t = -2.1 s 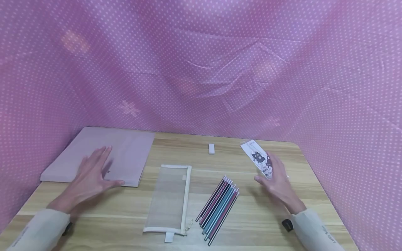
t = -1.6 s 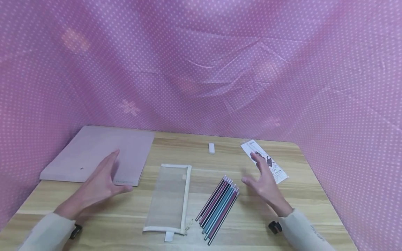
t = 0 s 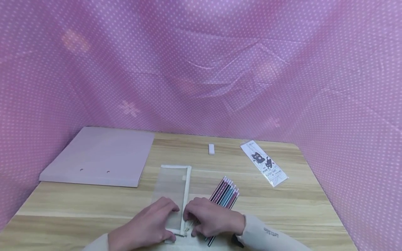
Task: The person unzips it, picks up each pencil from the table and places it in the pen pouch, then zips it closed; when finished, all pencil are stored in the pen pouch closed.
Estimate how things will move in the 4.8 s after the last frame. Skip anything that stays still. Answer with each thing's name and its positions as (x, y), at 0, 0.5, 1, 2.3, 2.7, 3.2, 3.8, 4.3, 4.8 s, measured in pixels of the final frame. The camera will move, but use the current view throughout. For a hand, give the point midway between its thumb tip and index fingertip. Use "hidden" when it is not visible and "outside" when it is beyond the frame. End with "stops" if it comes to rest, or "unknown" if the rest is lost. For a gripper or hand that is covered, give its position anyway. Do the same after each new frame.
translucent mesh pen pouch: (170, 195) (171, 197) (171, 190) (184, 165) (185, 166) (189, 167) (191, 167) (194, 168) (194, 169)
left hand: (175, 222) (176, 225) (177, 222) (189, 178) (188, 178) (189, 178) (187, 177) (185, 179) (184, 180)
right hand: (186, 227) (187, 228) (183, 218) (193, 172) (193, 172) (197, 168) (207, 158) (216, 154) (218, 152)

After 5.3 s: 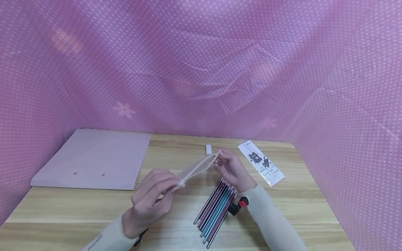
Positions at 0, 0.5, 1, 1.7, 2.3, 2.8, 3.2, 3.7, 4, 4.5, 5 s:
translucent mesh pen pouch: (193, 171) (191, 164) (194, 173) (188, 187) (181, 190) (177, 189) (176, 187) (176, 188) (177, 191) stops
pink striped pencil: (209, 200) (209, 200) (209, 200) (209, 200) (209, 200) (209, 200) (209, 200) (209, 200) (209, 200) (209, 200) (215, 206)
left hand: (179, 181) (182, 182) (197, 184) (183, 181) (172, 171) (174, 170) (173, 168) (172, 169) (173, 171) stops
right hand: (214, 151) (209, 151) (202, 165) (195, 174) (196, 175) (194, 175) (195, 173) (202, 188) (208, 198) (210, 202) (211, 201)

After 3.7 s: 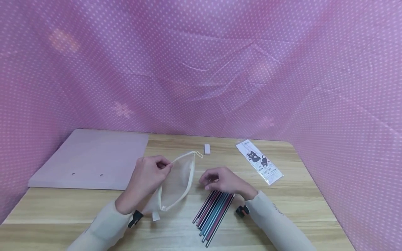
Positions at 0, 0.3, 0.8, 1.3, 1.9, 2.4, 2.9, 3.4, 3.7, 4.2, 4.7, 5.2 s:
pink striped pencil: (208, 200) (208, 200) (208, 200) (209, 201) (210, 199) (213, 183) (215, 160) (204, 158) (195, 164) (187, 174) (187, 171) (187, 170)
right hand: (200, 185) (205, 195) (208, 199) (208, 199) (207, 198) (211, 184) (212, 158) (204, 156) (195, 162) (184, 175) stops

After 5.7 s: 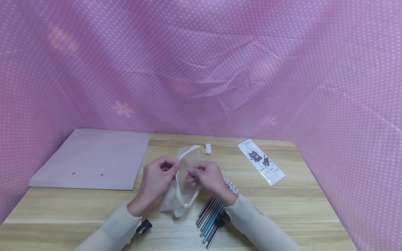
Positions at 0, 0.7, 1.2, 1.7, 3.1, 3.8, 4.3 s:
black striped pencil: (210, 199) (210, 199) (210, 199) (210, 199) (219, 161) (198, 165) (187, 170)
right hand: (185, 171) (208, 157) (204, 191) (207, 200) (214, 155) (200, 159) (185, 171)

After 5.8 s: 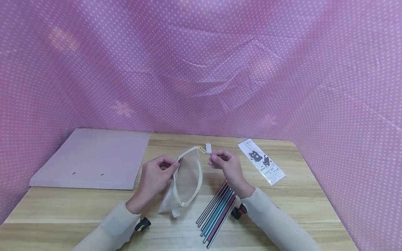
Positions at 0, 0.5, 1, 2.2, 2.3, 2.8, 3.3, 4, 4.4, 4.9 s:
black striped pencil: (180, 164) (179, 165) (179, 168) (178, 172) (179, 172) (178, 173) (178, 173) (179, 169) (179, 168) hidden
pink striped pencil: (212, 202) (212, 202) (212, 202) (214, 194) (216, 188) (210, 163) (199, 165) (189, 173) (186, 173) (185, 171)
right hand: (208, 156) (202, 196) (206, 205) (208, 195) (206, 188) (210, 156) (202, 156) (189, 167) (184, 171) (182, 172)

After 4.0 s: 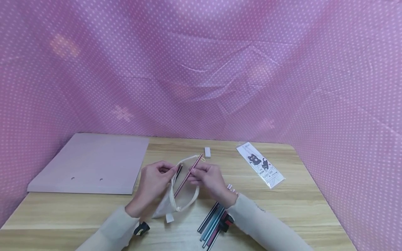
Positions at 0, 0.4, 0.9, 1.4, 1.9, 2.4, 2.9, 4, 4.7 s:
pink striped pencil: (188, 176) (185, 176) (185, 175) (182, 171) (179, 168) (179, 168) (178, 170) stops
dark blue striped pencil: (214, 208) (214, 208) (214, 208) (214, 208) (214, 208) (214, 208) (214, 208) (214, 208) (210, 215)
right hand: (188, 170) (183, 175) (181, 176) (182, 174) (187, 168) (212, 155) (204, 177) (207, 213) (209, 213)

